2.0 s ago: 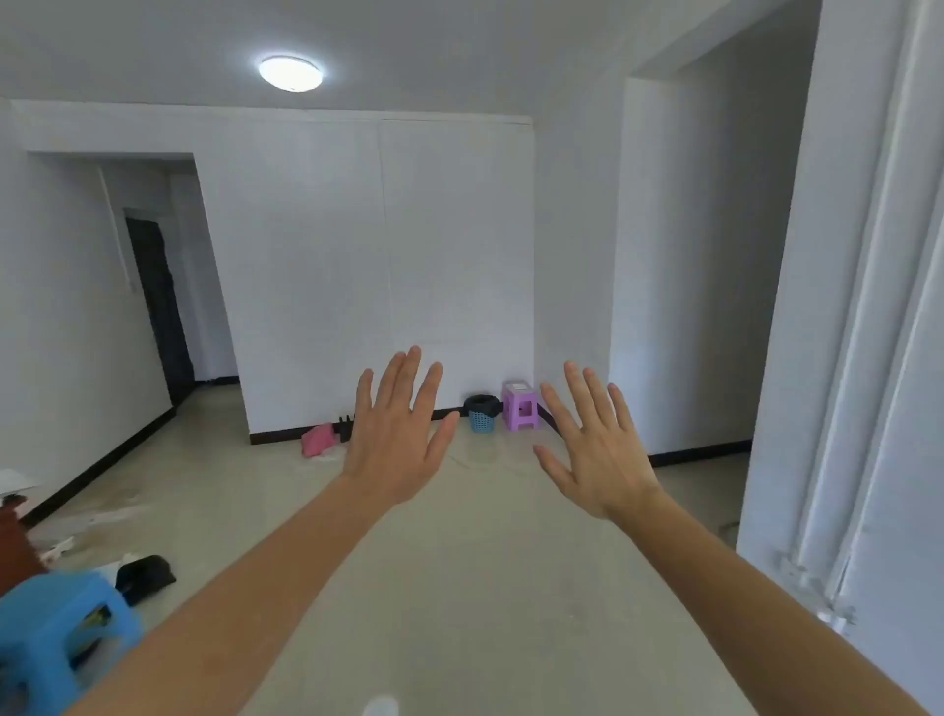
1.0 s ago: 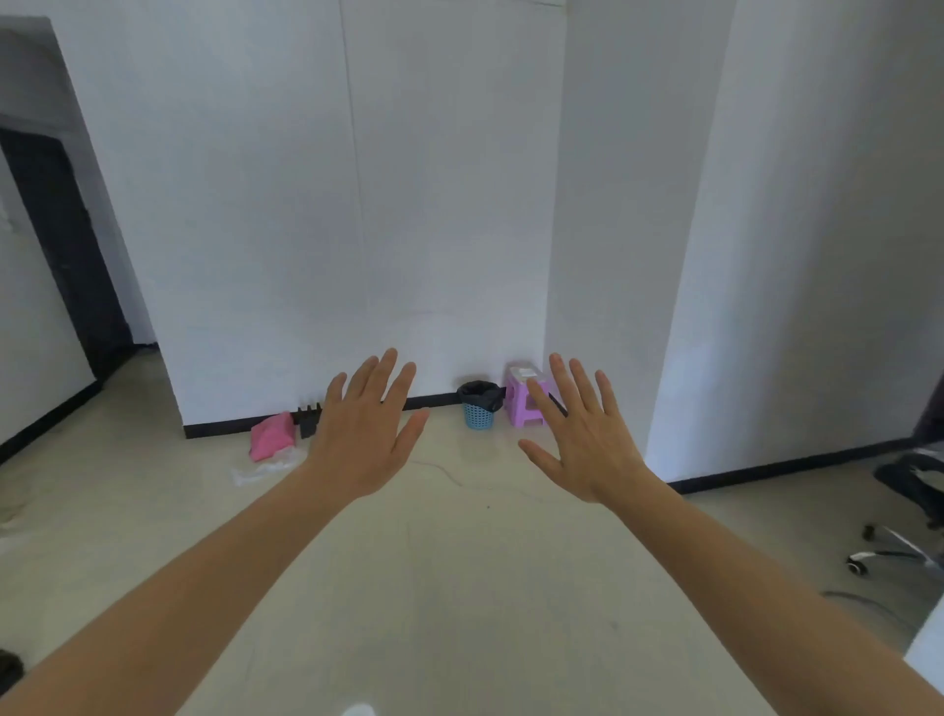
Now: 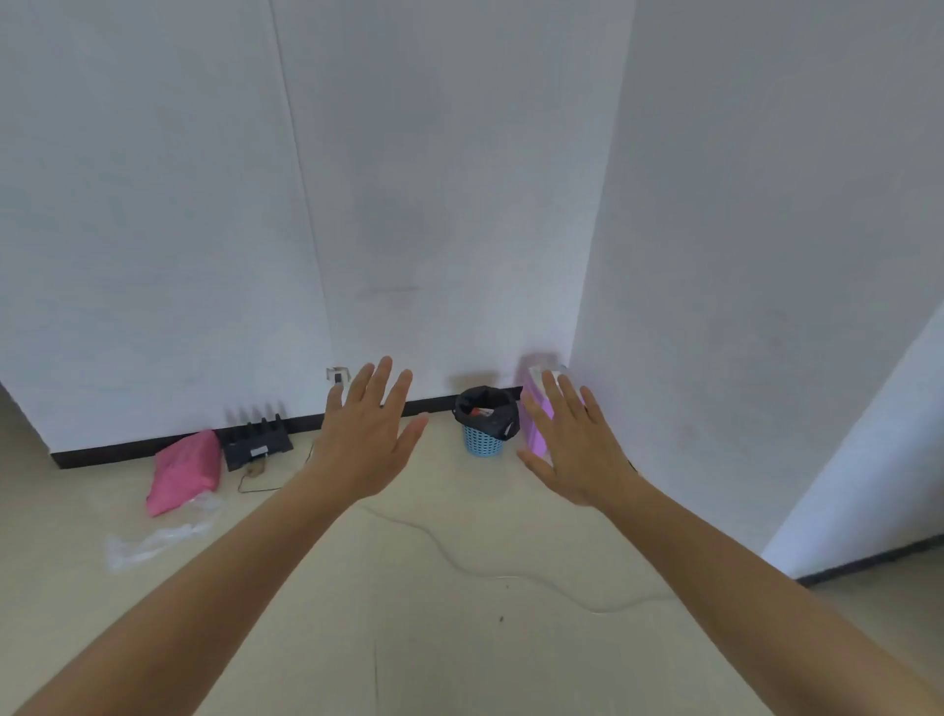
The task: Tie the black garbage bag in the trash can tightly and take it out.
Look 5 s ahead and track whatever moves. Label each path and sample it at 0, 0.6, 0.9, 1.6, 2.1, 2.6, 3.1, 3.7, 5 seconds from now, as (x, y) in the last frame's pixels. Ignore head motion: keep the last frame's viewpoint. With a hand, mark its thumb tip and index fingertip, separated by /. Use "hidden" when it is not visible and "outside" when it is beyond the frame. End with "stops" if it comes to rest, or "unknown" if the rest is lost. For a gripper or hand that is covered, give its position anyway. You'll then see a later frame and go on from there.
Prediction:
left hand: (421, 413)/(403, 372) (482, 312)/(476, 297) (478, 293)/(473, 282) (472, 321)/(470, 323) (463, 383)/(455, 395) (467, 387)/(465, 396) (492, 371)/(490, 373) (475, 364)/(469, 359) (482, 378)/(483, 380)
right hand: (520, 442)/(530, 391) (542, 338)/(551, 316) (529, 305)/(536, 290) (506, 336)/(514, 336) (507, 399)/(528, 417) (509, 400)/(511, 404) (507, 406)/(509, 411) (514, 367)/(528, 360) (486, 389)/(490, 385)

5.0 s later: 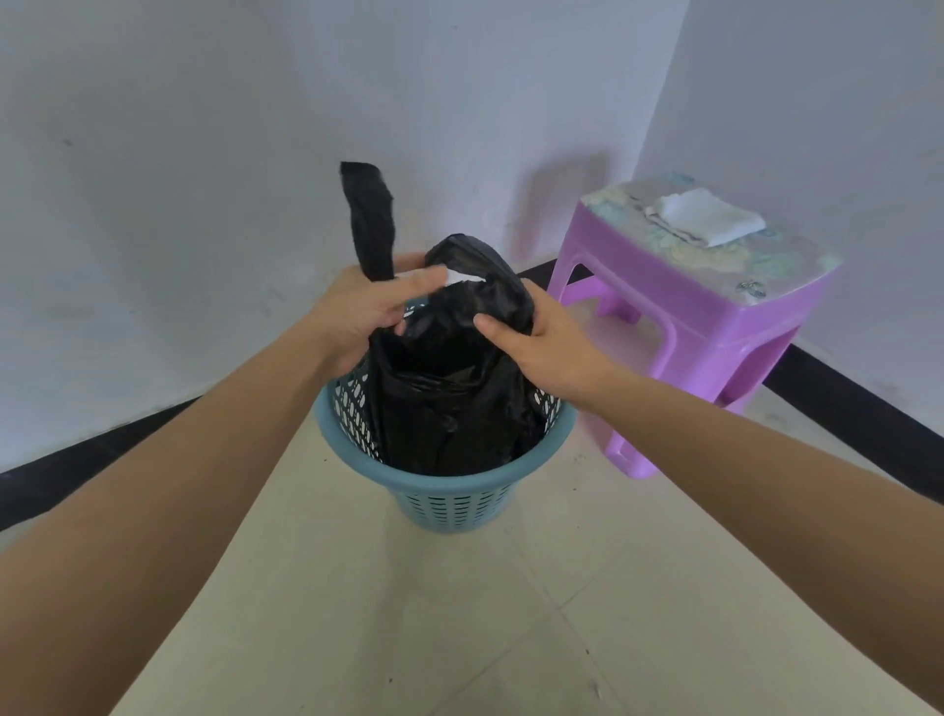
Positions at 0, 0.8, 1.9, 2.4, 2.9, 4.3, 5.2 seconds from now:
black garbage bag: (450, 376) (457, 384) (470, 405) (481, 406) (460, 401) (462, 405) (472, 415)
left hand: (445, 269)/(444, 278) (374, 263)/(390, 288) (446, 285)/(463, 315) (458, 301)/(468, 331) (407, 308)/(417, 293) (404, 282)/(418, 314) (328, 249)/(370, 305)
right hand: (476, 322)/(481, 298) (516, 270)/(502, 323) (503, 311)/(493, 358) (496, 238)/(497, 253) (475, 309)/(478, 328) (515, 270)/(489, 279) (631, 247)/(608, 284)

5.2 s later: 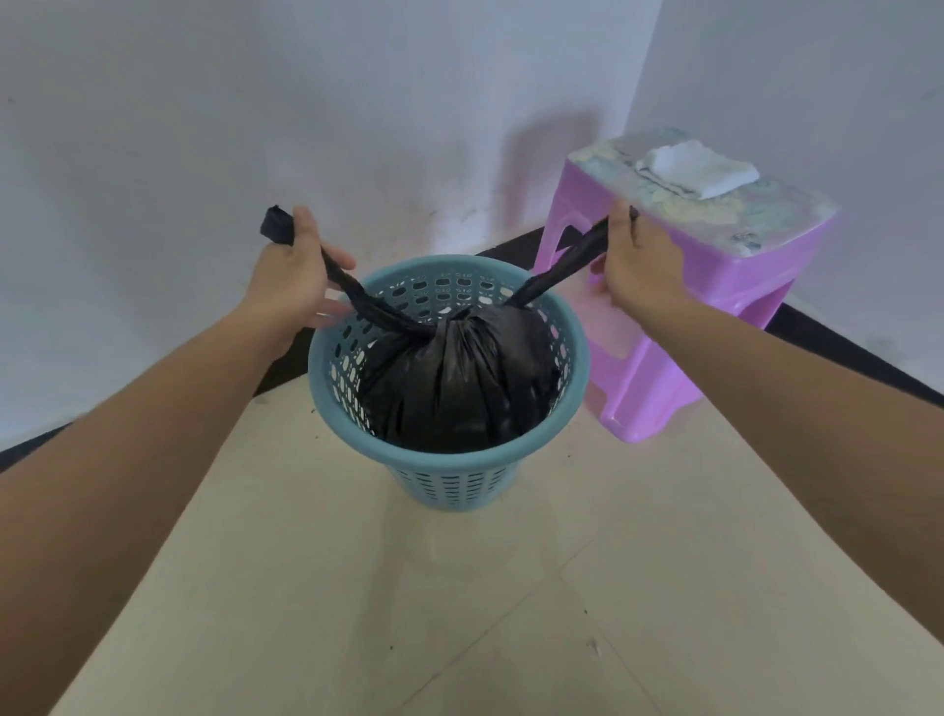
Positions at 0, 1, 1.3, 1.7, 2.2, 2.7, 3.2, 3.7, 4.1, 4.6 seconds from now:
left hand: (301, 210)/(350, 271) (395, 347)/(363, 275) (422, 327)/(402, 328) (382, 288)/(402, 291) (403, 277)/(407, 291) (399, 290)/(408, 287) (370, 278)/(388, 278) (400, 315)/(417, 298) (418, 291)/(435, 297) (393, 263)/(435, 277)
right hand: (621, 197)/(598, 240) (486, 323)/(529, 289) (477, 350)/(501, 348) (460, 247)/(452, 260) (424, 323)/(433, 301) (460, 281)/(455, 300) (450, 273)/(438, 284) (438, 295)/(432, 303) (435, 325)/(437, 326) (499, 203)/(486, 217)

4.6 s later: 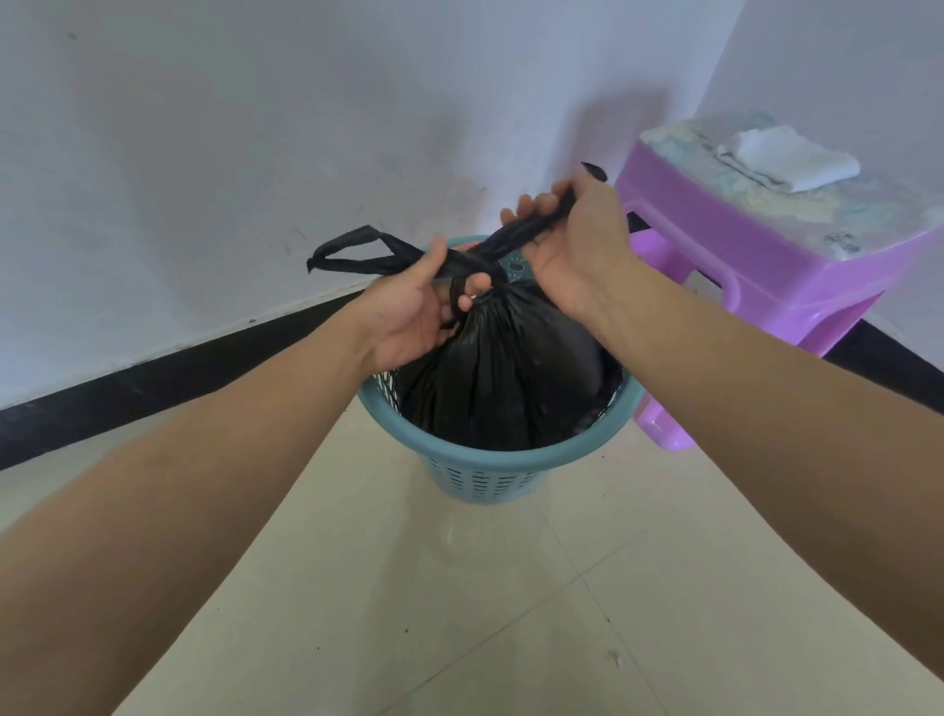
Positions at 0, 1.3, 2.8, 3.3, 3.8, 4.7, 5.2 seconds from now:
black garbage bag: (501, 369) (501, 378) (491, 376) (493, 371) (500, 377) (539, 346) outside
left hand: (448, 236)/(490, 256) (471, 311)/(448, 297) (463, 304)/(458, 275) (465, 266)/(468, 265) (441, 261)/(445, 283) (493, 277)/(504, 257) outside
right hand: (569, 180)/(555, 194) (504, 306)/(491, 305) (521, 289)/(515, 289) (495, 283)/(496, 280) (537, 300)/(549, 300) (603, 227)/(588, 255) unknown

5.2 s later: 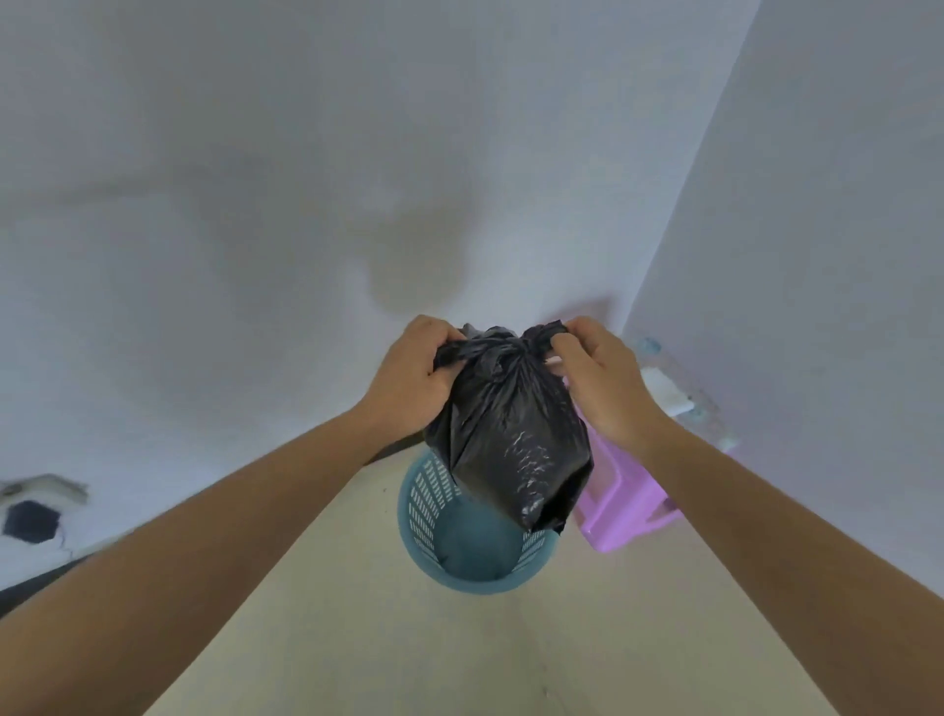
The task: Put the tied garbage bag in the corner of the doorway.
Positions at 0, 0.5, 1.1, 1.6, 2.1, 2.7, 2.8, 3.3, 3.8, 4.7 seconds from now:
black garbage bag: (509, 424) hidden hidden hidden hidden hidden hidden hidden hidden outside

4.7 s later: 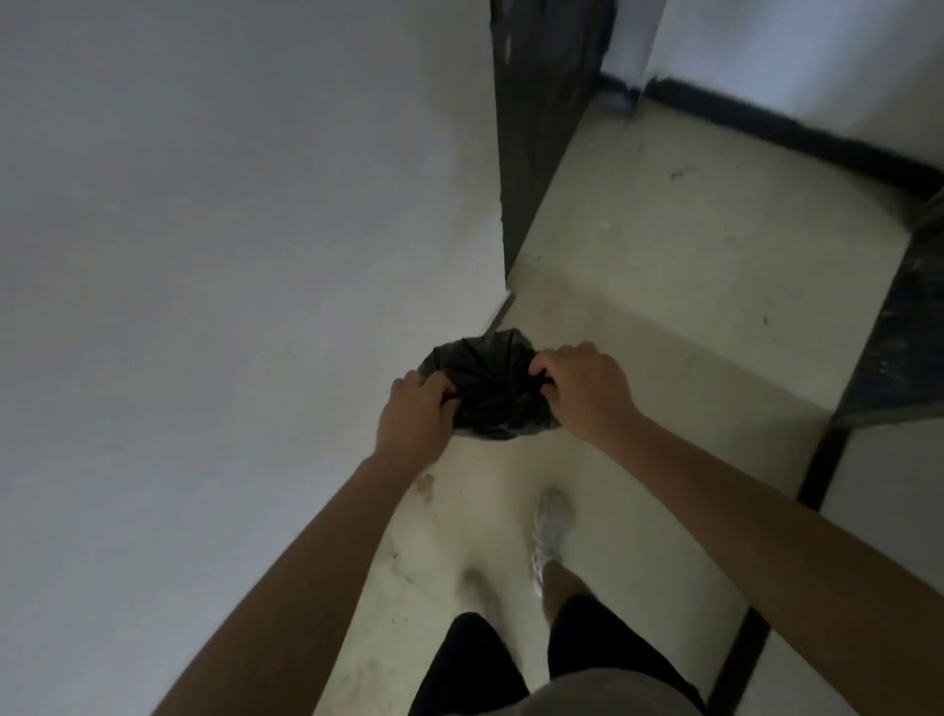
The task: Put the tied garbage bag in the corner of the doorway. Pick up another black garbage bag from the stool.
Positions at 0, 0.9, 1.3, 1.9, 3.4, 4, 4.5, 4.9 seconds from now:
black garbage bag: (490, 385) (498, 401) (482, 407) (482, 407) hidden hidden hidden hidden
left hand: (449, 398)/(445, 394) (473, 416)/(475, 416) (467, 410)/(449, 394) (365, 417)/(314, 371) unknown
right hand: (548, 387)/(535, 373) (514, 406)/(505, 385) (504, 395)/(509, 372) (434, 365)/(443, 286) unknown

